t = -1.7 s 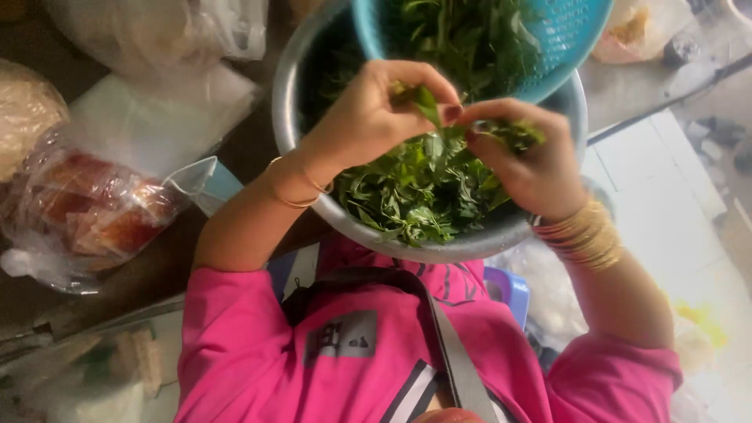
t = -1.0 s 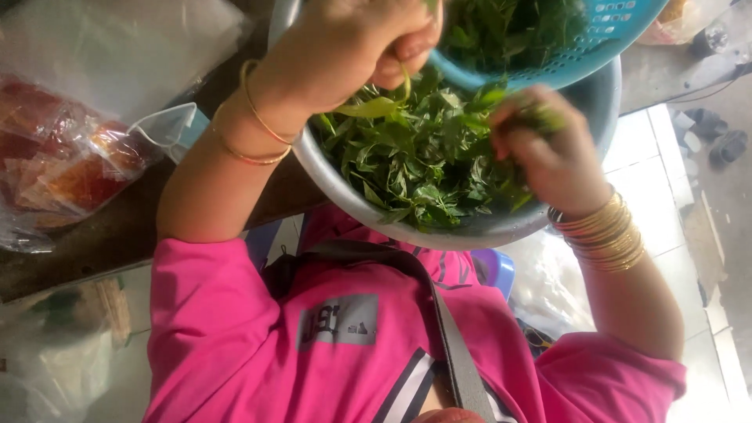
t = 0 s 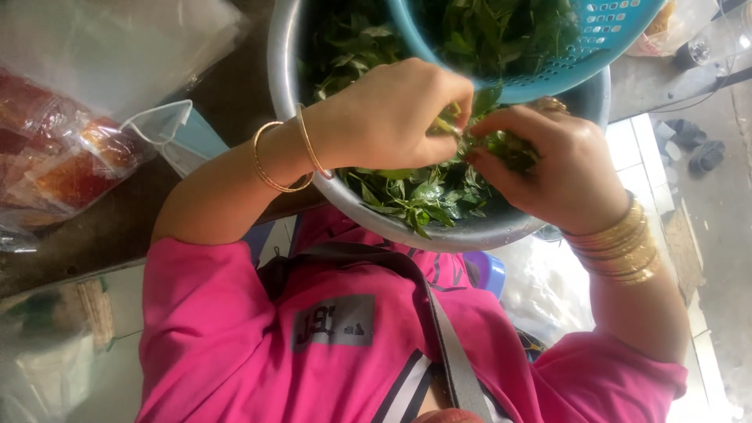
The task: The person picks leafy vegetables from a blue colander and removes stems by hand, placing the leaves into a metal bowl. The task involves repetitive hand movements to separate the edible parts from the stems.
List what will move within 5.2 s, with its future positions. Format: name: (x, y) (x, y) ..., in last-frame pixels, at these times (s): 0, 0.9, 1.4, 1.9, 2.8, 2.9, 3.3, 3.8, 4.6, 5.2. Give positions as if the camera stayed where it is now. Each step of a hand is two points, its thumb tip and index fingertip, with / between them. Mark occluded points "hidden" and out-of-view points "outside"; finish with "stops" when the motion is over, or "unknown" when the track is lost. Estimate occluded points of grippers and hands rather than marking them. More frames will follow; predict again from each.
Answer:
handful of green leaves: (508, 148) (533, 160) (558, 144) (554, 130) (567, 133) (561, 137) (450, 174) (533, 165) (569, 146) (506, 163)
bunch of green stems: (447, 122) (439, 106) (434, 87) (444, 87) (402, 86) (382, 59) (439, 31) (447, 83) (457, 70) (443, 116)
left hand: (449, 141)/(457, 131) (470, 123)/(469, 118) (466, 108)/(465, 113) (484, 98)/(480, 103) (433, 8)/(426, 53) outside/(383, 26) (462, 18)/(426, 52) (461, 86)/(465, 99) (463, 89)/(461, 113) (463, 141)/(462, 131)
right hand: (476, 149)/(476, 140) (495, 163)/(488, 152) (530, 167)/(526, 95) (515, 118)/(518, 111) (567, 108)/(552, 113) (555, 118)/(542, 117) (434, 175)/(441, 168) (498, 167)/(495, 157) (567, 140)/(547, 135) (470, 154)/(480, 164)

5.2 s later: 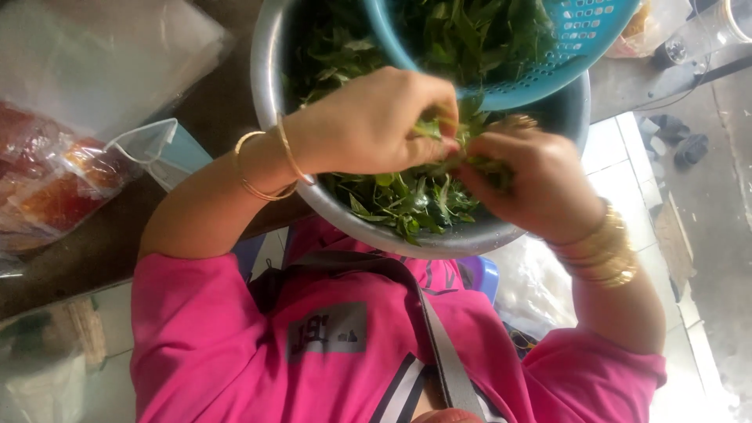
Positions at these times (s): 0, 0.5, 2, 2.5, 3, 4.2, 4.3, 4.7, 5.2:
handful of green leaves: (493, 170) (520, 148) hidden hidden hidden hidden hidden hidden hidden
bunch of green stems: (430, 127) (432, 103) (378, 27) (535, 133) hidden hidden hidden hidden hidden
handful of green leaves: hidden hidden hidden hidden hidden (534, 155) (542, 148) (545, 123) (521, 135)
left hand: (450, 150)/(449, 141) (469, 135)/(461, 139) (437, 37)/(424, 50) (508, 150)/(503, 153) (518, 167)/(550, 111) (419, 132)/(419, 133) (432, 136)/(427, 135) (438, 120)/(441, 125) (448, 124)/(444, 125)
right hand: (458, 162)/(468, 172) (463, 149)/(473, 132) unknown

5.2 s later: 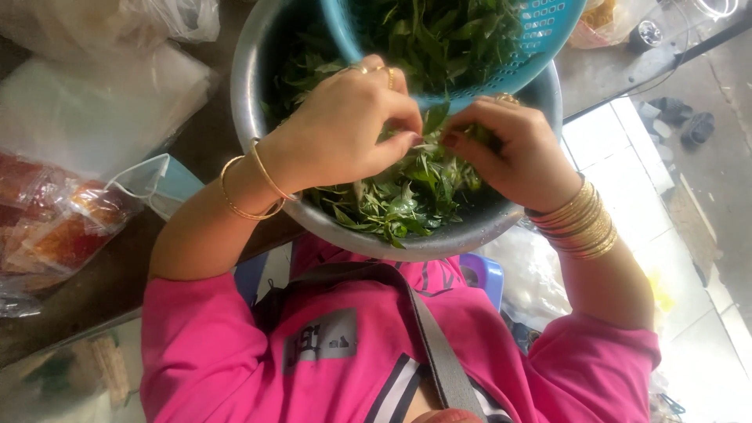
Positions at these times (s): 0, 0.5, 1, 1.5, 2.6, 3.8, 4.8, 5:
handful of green leaves: (484, 139) (496, 143) (472, 156) (490, 131) (516, 128) (486, 116) (510, 137) (501, 122)
bunch of green stems: (428, 143) (413, 132) (434, 141) (436, 135) (411, 86) (396, 76) (361, 54) (354, 50)
left hand: (414, 137)/(411, 137) (384, 127)/(381, 136) (419, 140)/(428, 127) (417, 131)/(412, 123) (396, 105)/(387, 112) (413, 110)/(409, 109) (330, 21)/(362, 50) (368, 76)/(378, 88)
right hand: (448, 138)/(446, 137) (502, 123)/(472, 106) (457, 147)/(444, 145) (488, 138)/(447, 111) (512, 106)/(499, 118) (472, 115)/(461, 116) (489, 144)/(483, 138) (486, 126)/(475, 123)

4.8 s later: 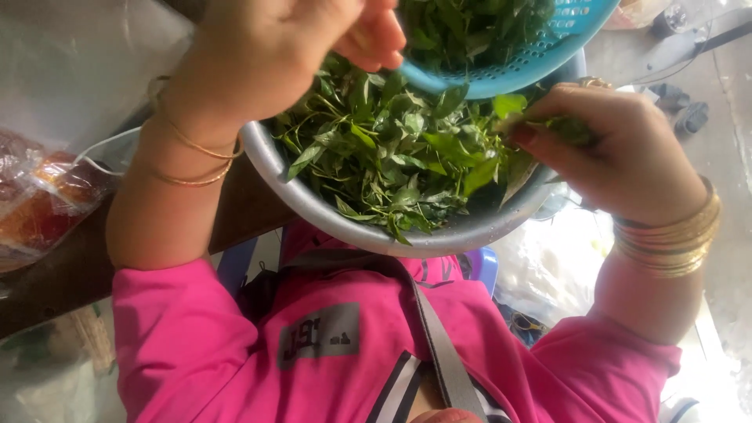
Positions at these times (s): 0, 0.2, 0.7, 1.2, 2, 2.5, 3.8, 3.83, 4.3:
handful of green leaves: (543, 132) (534, 115) (528, 74) (527, 57) (516, 95) (511, 113) (562, 79) (556, 81) (631, 38)
bunch of green stems: (389, 26) (381, 20) (408, 59) (387, 9) (407, 36) (419, 52) (383, 33) (388, 35) (380, 37)
left hand: outside/(392, 21) (394, 53)/(406, 69) (454, 123)/(464, 125) (410, 44)/(416, 55) (384, 35)/(397, 59) (441, 119)/(448, 118) (420, 86)/(449, 89) (423, 88)/(453, 93) (433, 98)/(418, 109)
right hand: (518, 138)/(511, 130) (516, 117)/(504, 114) (509, 72)/(501, 75) (538, 44)/(525, 57) (459, 181)/(437, 178) (505, 116)/(503, 107) (508, 82)/(509, 74) (504, 80)/(503, 73) (571, 84)/(569, 63)

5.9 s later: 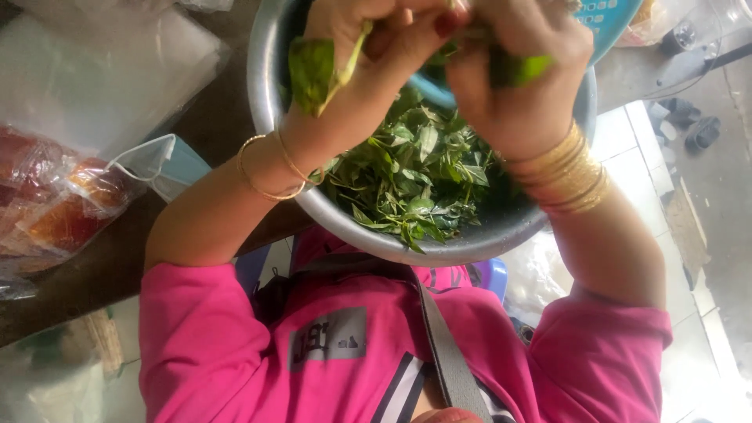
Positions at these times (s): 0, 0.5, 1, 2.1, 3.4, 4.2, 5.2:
bunch of green stems: (329, 68) (402, 110) (541, 163) hidden hidden hidden hidden
handful of green leaves: hidden hidden hidden hidden hidden (563, 164) (509, 137)
left hand: (459, 23)/(448, 43) (433, 119)/(420, 129) (516, 149)/(537, 122) (416, 125)/(435, 135) (465, 137)/(480, 140) (563, 140)/(540, 114) (435, 150)/(429, 141)

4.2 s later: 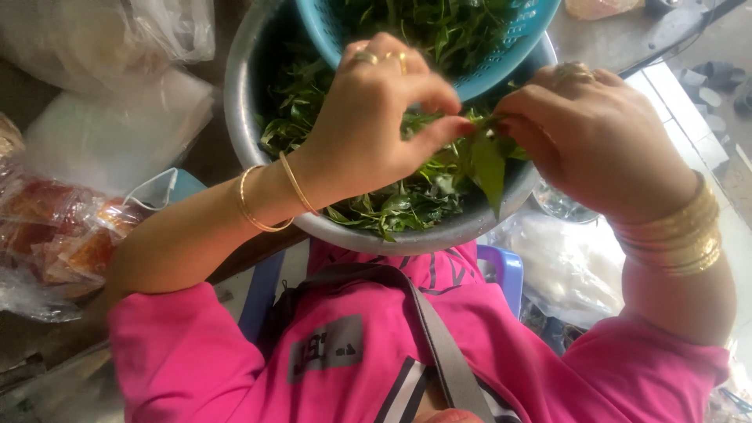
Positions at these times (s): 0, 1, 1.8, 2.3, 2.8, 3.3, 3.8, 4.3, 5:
handful of green leaves: (491, 153) (457, 136) (478, 141) (472, 104) (493, 106) (427, 143) (481, 110) (461, 139) (409, 163)
bunch of green stems: hidden (406, 147) (417, 82) (421, 83) (393, 75) (374, 69) (378, 78) (363, 69) (317, 100)
left hand: (471, 131)/(452, 112) (382, 158)/(379, 151) (424, 102)/(418, 112) (427, 125)/(427, 120) (406, 110)/(399, 109) (403, 101)/(375, 110) (405, 114)/(379, 123) (396, 101)/(377, 105) (340, 45)/(318, 76)
right hand: (503, 119)/(503, 121) (454, 143)/(459, 135) (483, 115)/(450, 113) (444, 113)/(464, 118) (486, 84)/(489, 85) (409, 130)/(406, 121) (492, 88)/(474, 93) (445, 133)/(434, 132) (403, 161)/(398, 147)

